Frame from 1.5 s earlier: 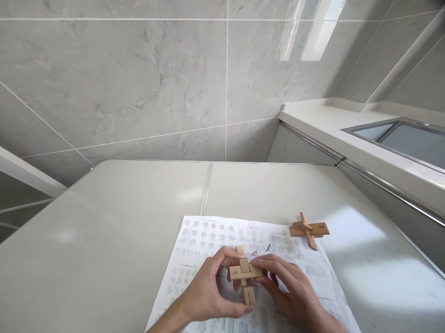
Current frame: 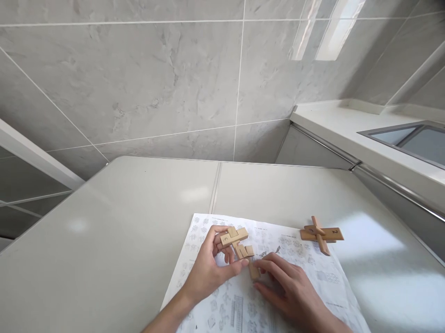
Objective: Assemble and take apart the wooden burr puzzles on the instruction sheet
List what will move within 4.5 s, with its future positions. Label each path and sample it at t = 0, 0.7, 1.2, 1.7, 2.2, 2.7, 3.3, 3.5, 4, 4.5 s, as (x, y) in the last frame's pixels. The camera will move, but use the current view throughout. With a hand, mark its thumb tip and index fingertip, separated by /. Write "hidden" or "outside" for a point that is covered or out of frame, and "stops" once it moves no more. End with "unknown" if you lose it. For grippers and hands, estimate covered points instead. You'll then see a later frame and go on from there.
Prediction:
light wooden burr puzzle: (236, 242) (238, 244) (241, 249) (250, 264) (253, 269) (257, 272) (262, 280) (266, 294) (272, 246) (293, 232)
wooden puzzle piece marked 2: (254, 271) (259, 264) (265, 261) (263, 268) (262, 274) (265, 280) (265, 278) (269, 295) (272, 247) (293, 232)
left hand: (248, 261)/(233, 236) (249, 264)/(237, 235) (251, 271)/(243, 241) (253, 291)/(256, 258) (255, 290)/(260, 259) (264, 295)/(263, 262) (270, 323)/(265, 268) outside/(268, 277) (263, 280)/(251, 237) (260, 272)/(255, 254)
right hand: (259, 280)/(254, 270) (264, 272)/(257, 266) (265, 265)/(258, 258) (268, 273)/(261, 266) (269, 279)/(259, 272) (270, 281)/(260, 279) (270, 281)/(267, 289) (272, 294)/(280, 316) (280, 249)/(283, 284) (294, 233)/(289, 243)

